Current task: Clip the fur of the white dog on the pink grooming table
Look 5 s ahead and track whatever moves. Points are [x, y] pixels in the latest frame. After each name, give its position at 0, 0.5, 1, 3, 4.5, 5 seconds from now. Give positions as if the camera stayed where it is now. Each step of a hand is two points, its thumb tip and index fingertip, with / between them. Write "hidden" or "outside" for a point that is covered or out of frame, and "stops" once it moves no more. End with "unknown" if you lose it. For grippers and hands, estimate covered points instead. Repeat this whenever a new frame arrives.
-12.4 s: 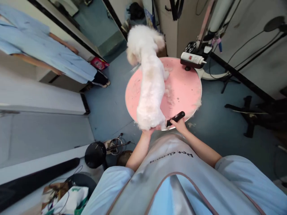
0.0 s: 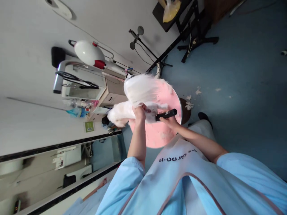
black and white electric clipper: [166, 114] [174, 101] [194, 89] [180, 102] [163, 121] [150, 99]
small white dog: [134, 109] [135, 106] [136, 103] [136, 104] [130, 105] [132, 104]
right hand: [160, 118]/[161, 114] [170, 109]/[171, 108] [186, 92]/[189, 89] [175, 106]/[177, 106] [163, 123]/[160, 119] [148, 108]/[149, 100]

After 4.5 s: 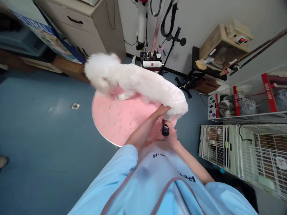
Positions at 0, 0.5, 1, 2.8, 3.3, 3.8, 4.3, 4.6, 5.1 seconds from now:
black and white electric clipper: [165, 128] [200, 113] [188, 120] [177, 94] [157, 101] [164, 82] [163, 99] [170, 103] [181, 94]
small white dog: [138, 82] [140, 83] [142, 84] hidden [144, 75] [145, 76] [145, 76] [145, 76] [146, 82]
right hand: [163, 129]/[162, 123] [187, 115]/[192, 110] [183, 120]/[185, 116] [167, 105]/[170, 100] [158, 110]/[157, 103] [161, 100]/[161, 91] [161, 98]/[159, 92] [171, 104]/[166, 98] [182, 106]/[179, 104]

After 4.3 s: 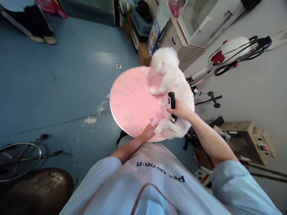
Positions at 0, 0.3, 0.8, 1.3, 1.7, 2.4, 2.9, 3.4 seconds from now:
black and white electric clipper: [172, 107] [175, 112] [188, 116] [203, 118] [188, 129] [190, 132] [183, 145] [174, 140]
small white dog: [177, 88] [177, 88] [173, 90] [173, 97] [176, 102] [172, 100] [170, 99] [168, 89]
left hand: [156, 132]/[158, 129] [156, 132]/[157, 124] [175, 133]/[174, 130] [174, 138]/[166, 140] [178, 141]/[166, 143] [177, 130]/[175, 129] [174, 129]/[172, 131] [188, 103]/[192, 113]
right hand: [172, 104]/[175, 100] [175, 113]/[176, 106] [180, 125]/[180, 121] [199, 122]/[197, 116] [184, 133]/[184, 128] [188, 133]/[186, 129] [183, 147]/[183, 141] [173, 141]/[173, 135]

